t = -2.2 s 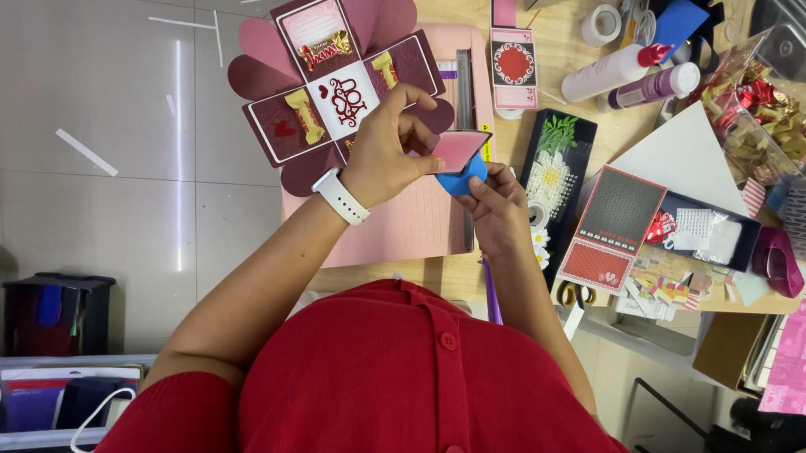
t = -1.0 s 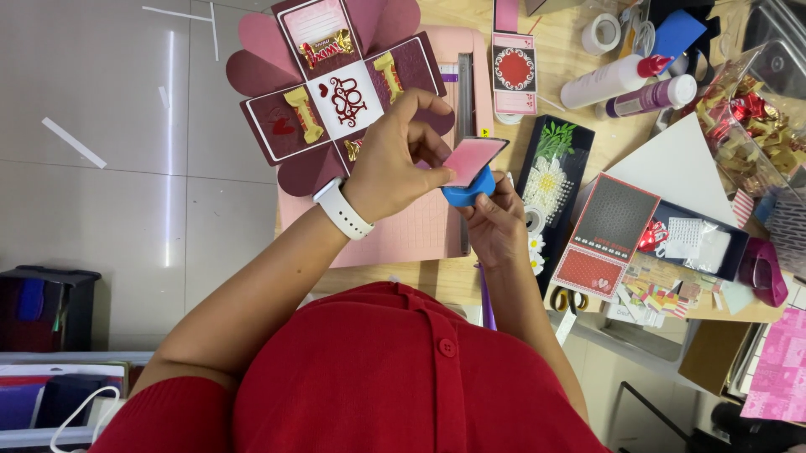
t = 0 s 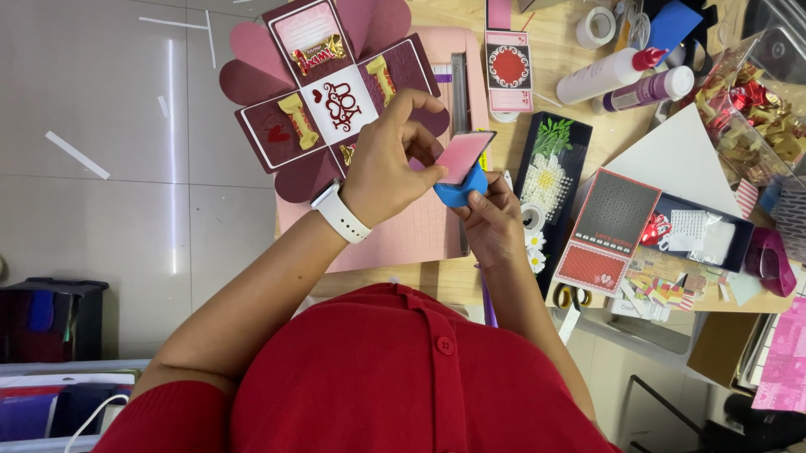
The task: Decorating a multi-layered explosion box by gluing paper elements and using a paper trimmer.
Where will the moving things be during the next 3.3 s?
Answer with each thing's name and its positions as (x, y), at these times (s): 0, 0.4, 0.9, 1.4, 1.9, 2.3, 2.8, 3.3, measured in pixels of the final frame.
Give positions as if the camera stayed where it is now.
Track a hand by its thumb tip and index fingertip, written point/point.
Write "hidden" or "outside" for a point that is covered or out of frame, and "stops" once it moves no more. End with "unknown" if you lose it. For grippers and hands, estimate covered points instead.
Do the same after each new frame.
small pink card with maroon backing: (462, 156) (456, 153) (451, 154) (415, 134) (463, 156) (525, 342) outside outside
blue corner punch: (461, 187) (457, 187) (456, 186) (507, 163) (480, 202) (488, 361) outside outside
left hand: (439, 173)/(440, 113) (436, 171)/(434, 113) (433, 171)/(429, 117) (408, 149)/(387, 114) (466, 238)/(451, 187) (483, 391)/(495, 351) outside outside
right hand: (474, 190)/(478, 179) (469, 190)/(475, 178) (467, 186)/(473, 178) (521, 168)/(522, 159) (481, 221)/(491, 206) (472, 368)/(479, 359) outside outside

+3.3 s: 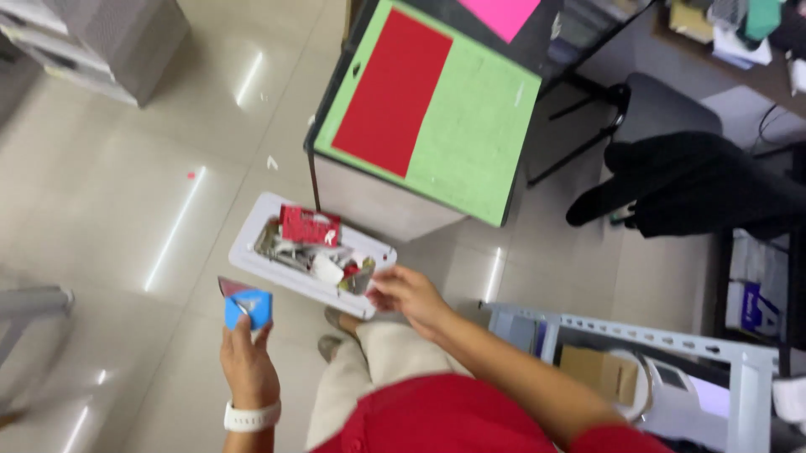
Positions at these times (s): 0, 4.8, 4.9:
small pink card with maroon backing: (234, 287) (570, 20) (570, 26)
blue corner punch: (248, 310) (585, 38) (587, 45)
left hand: (241, 318)/(253, 322) (593, 42)/(581, 41) (594, 46)/(580, 44)

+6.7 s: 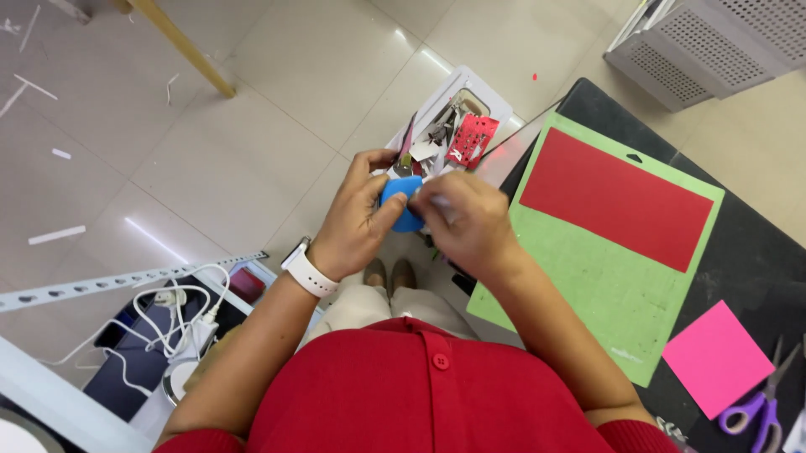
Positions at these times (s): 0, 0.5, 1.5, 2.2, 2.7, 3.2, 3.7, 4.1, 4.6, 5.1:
small pink card with maroon backing: (407, 141) (327, 22) outside outside outside outside outside outside outside outside
blue corner punch: (402, 204) (326, 83) outside outside outside outside outside outside outside hidden
white tissue: (436, 201) (339, 90) outside outside outside outside stops
left hand: (402, 194)/(396, 201) (321, 79)/(324, 91) outside outside outside outside outside outside outside outside
right hand: (417, 189)/(421, 189) (341, 86)/(334, 87) outside outside outside outside outside outside outside outside

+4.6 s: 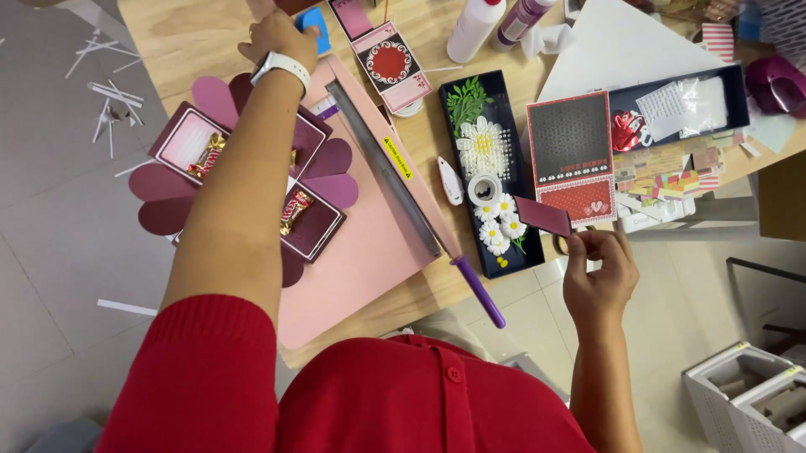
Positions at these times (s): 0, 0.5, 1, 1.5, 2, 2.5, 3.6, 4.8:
small pink card with maroon backing: (543, 215) (495, 177) (393, 169) (315, 203) (319, 214) (323, 231) (317, 228) (315, 229)
left hand: (311, 30)/(296, 35) (284, 111)/(286, 98) (312, 257)/(282, 253) (308, 267)/(268, 245) (308, 265)/(270, 251) (311, 261)/(275, 253) (307, 256)/(276, 244) (298, 251)/(277, 241)
right hand: (578, 241)/(578, 243) (532, 191)/(527, 195) (412, 182)/(407, 189) (335, 199)/(339, 204) (346, 201)/(350, 207) (346, 216)/(349, 221) (339, 211)/(340, 216) (340, 215)/(341, 216)

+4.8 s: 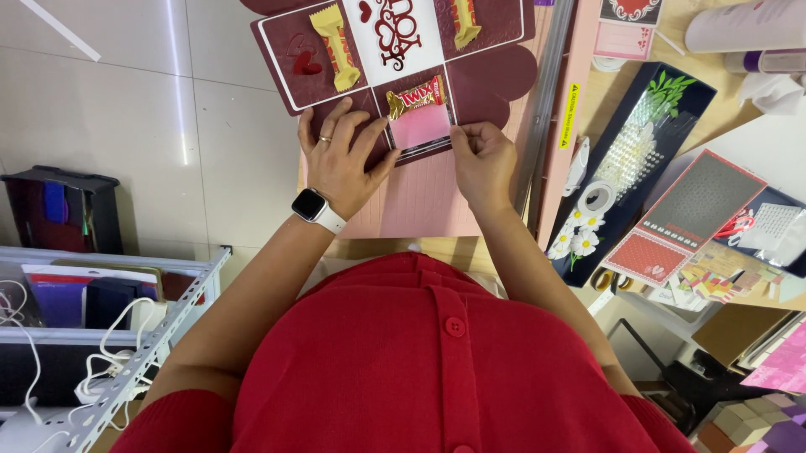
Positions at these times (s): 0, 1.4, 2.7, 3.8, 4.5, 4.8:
small pink card with maroon backing: (419, 128) (418, 135) (415, 164) (413, 160) (408, 188) (408, 188)
left hand: (399, 148)/(384, 121) (396, 151)/(386, 124) (395, 154)/(383, 131) (387, 160)/(376, 127) (394, 156)/(382, 134) (394, 156)/(382, 133)
right hand: (459, 132)/(457, 133) (453, 130)/(454, 132) (415, 162)/(436, 117) (391, 181)/(391, 151) (400, 199)/(404, 162) (429, 176)/(445, 135)

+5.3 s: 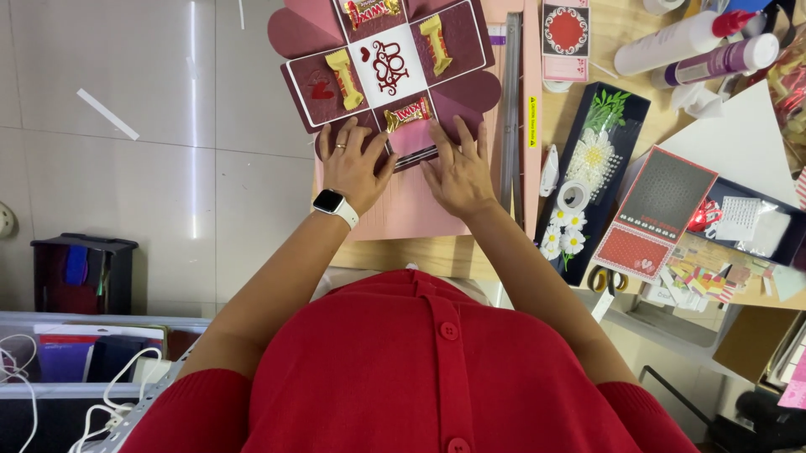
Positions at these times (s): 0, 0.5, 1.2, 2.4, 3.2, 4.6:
maroon explosion box: (387, 67) (387, 67) (387, 67) (382, 84) (392, 96) (392, 96)
red and black folded card: (656, 213) (656, 213) (656, 213) (656, 213) (656, 213) (659, 168)
left hand: (395, 154)/(384, 135) (376, 154)/(378, 146) (365, 159)/(376, 154) (275, 167)/(286, 198) (358, 173)/(355, 167) (517, 244)/(519, 243)
right hand: (422, 165)/(432, 126) (396, 186)/(405, 142) (393, 205)/(396, 171) (447, 167)/(453, 152) (602, 286)/(597, 279) (660, 246)/(666, 240)

